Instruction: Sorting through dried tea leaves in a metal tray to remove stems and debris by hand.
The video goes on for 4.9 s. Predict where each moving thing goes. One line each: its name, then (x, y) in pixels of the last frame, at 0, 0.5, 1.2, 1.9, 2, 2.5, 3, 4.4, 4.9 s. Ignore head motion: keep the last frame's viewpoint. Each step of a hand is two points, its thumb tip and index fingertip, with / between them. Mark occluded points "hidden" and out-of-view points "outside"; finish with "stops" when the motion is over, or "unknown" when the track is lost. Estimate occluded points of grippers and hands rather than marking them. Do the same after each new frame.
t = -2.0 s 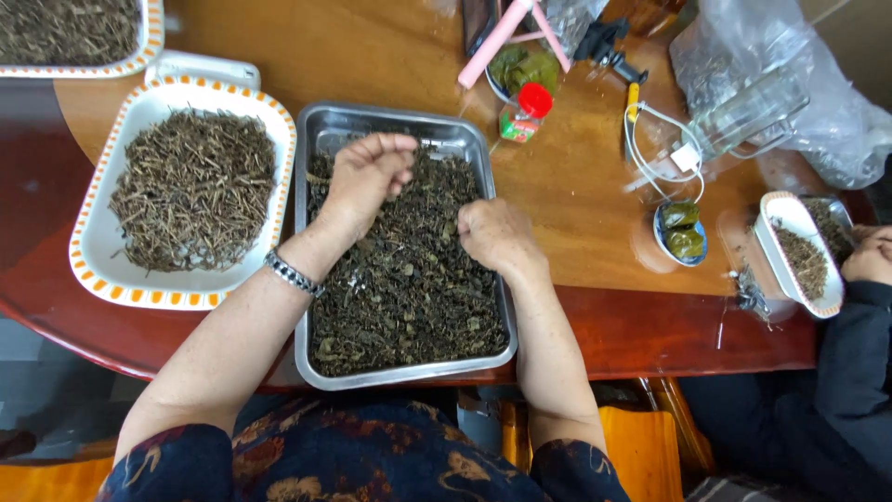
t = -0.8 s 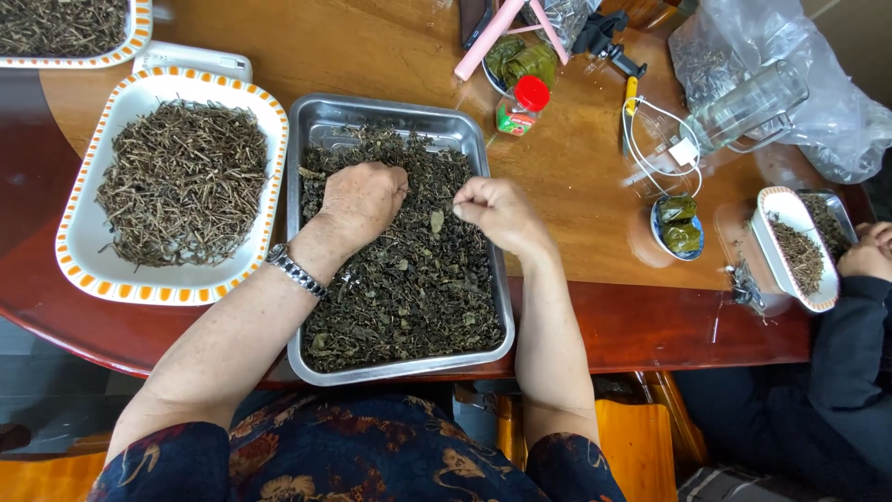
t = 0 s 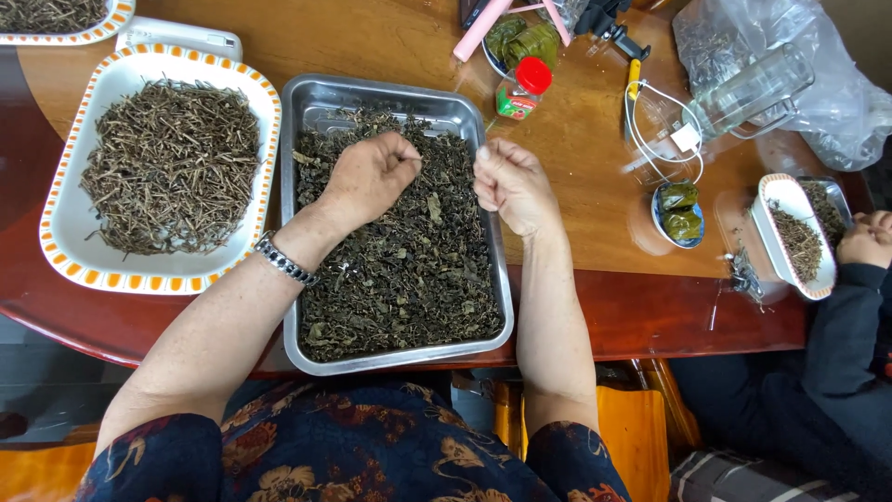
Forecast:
thin brown tea stem: hidden hidden (465, 173) (491, 135) (491, 136) hidden hidden hidden hidden
left hand: (410, 168)/(419, 166) (395, 136)/(401, 133) (397, 139)/(399, 128) (385, 197)/(384, 194) (386, 209)/(382, 207) (406, 168)/(408, 172) (399, 130)/(405, 146) (401, 201)/(404, 211) (406, 162)/(414, 176)
right hand: (479, 148)/(481, 162) (464, 205)/(458, 199) (472, 178)/(471, 185) (496, 151)/(484, 178) (484, 156)/(479, 179) (423, 204)/(412, 196) (424, 209)/(416, 208) (433, 196)/(433, 201) (456, 178)/(450, 175)

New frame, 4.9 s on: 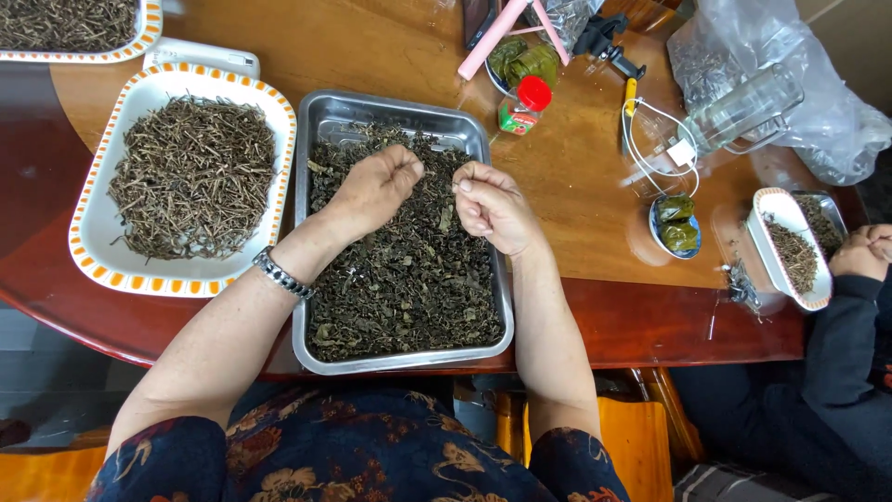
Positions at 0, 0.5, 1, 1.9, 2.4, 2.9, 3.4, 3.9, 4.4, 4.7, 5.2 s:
small bunch of tea stems: (404, 170) (395, 172) (388, 161) (393, 161) (396, 161) hidden hidden hidden (401, 168) (386, 172) (382, 171)
left hand: (413, 167)/(421, 181) (405, 156)/(413, 149) (407, 147)/(408, 141) (411, 149)/(412, 148) (422, 164)/(424, 156) (416, 193)/(426, 189) (419, 214)/(419, 219) (416, 179)/(420, 186) (411, 160)/(414, 173) (397, 148)/(402, 151) (392, 156)/(401, 148)
right hand: (461, 183)/(455, 181) (470, 186)/(469, 173) (453, 183)/(444, 179) (437, 207)/(428, 196) (442, 199)/(436, 195) (450, 203)/(445, 198) (456, 194)/(447, 190) (447, 200)/(443, 196) (445, 204)/(439, 200) (459, 178)/(461, 186) (431, 205)/(423, 199)

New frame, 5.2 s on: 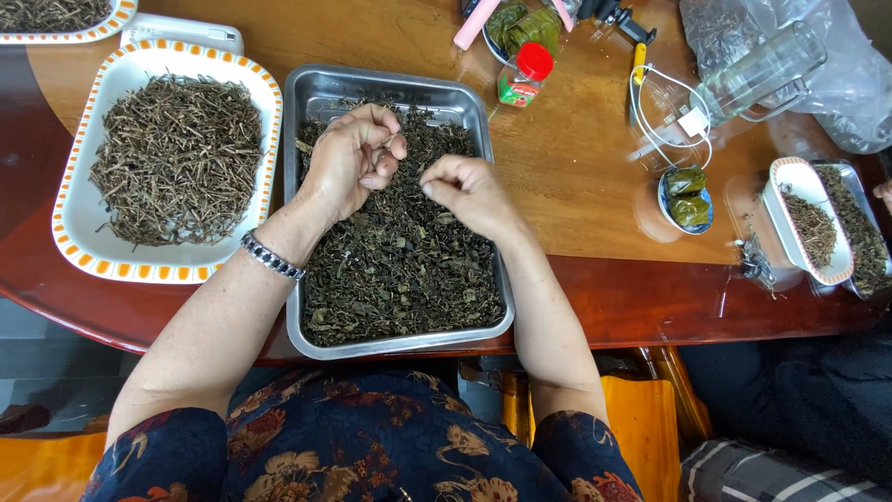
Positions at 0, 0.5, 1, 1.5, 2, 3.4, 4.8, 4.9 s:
small bunch of tea stems: (374, 151) (374, 151) (372, 152) (375, 154) (375, 155) (394, 163) hidden hidden
left hand: (384, 134)/(393, 125) (384, 133)/(394, 122) (387, 135)/(398, 124) (389, 136)/(400, 126) (389, 137)/(401, 127) (435, 169)/(426, 149) (376, 175)/(368, 175) (377, 177)/(369, 178)
right hand: (426, 185)/(418, 179) (422, 199)/(413, 192) (423, 200)/(416, 195) (425, 201)/(421, 186) (424, 199)/(419, 200) (444, 163)/(441, 162) stops

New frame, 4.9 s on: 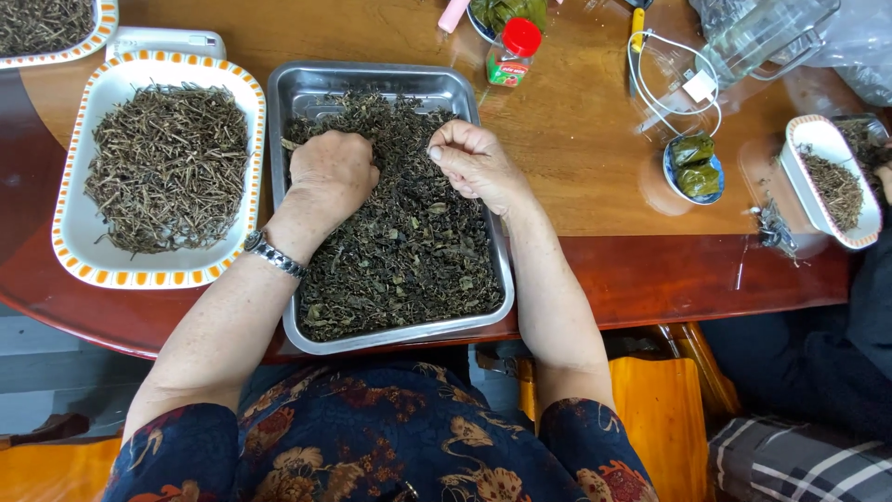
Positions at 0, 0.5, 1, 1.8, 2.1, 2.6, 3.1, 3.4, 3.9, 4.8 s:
small bunch of tea stems: hidden hidden hidden hidden hidden (359, 154) (380, 154) (379, 150) hidden hidden
left hand: (370, 168)/(363, 170) (381, 153)/(382, 157) (384, 131)/(393, 135) (385, 122)/(400, 141) (381, 118)/(393, 137) (371, 121)/(383, 128) (426, 159)/(422, 152) (417, 143)/(411, 147) (372, 108)/(370, 134) (357, 108)/(377, 135)
right hand: (431, 150)/(431, 145) (430, 151)/(431, 148) (431, 163)/(420, 152) (430, 167)/(429, 171) (427, 159)/(423, 163) (427, 149)/(426, 150) (426, 157)/(422, 157) (429, 158)/(426, 160) (436, 136)/(435, 154) (445, 134)/(433, 147)

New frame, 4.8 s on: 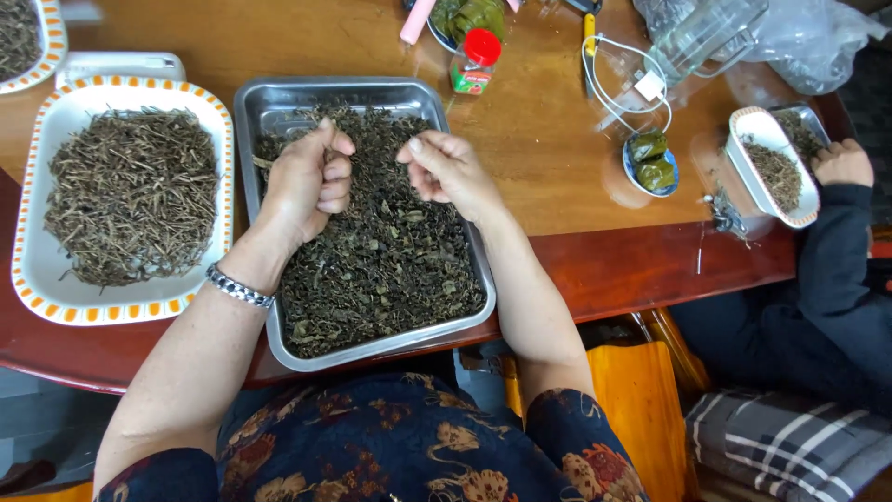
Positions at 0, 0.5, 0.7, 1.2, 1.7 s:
right hand: (414, 144)/(402, 157) (413, 169)/(406, 162) (416, 180)/(418, 163) (407, 191)/(416, 188) (395, 176)/(389, 182)

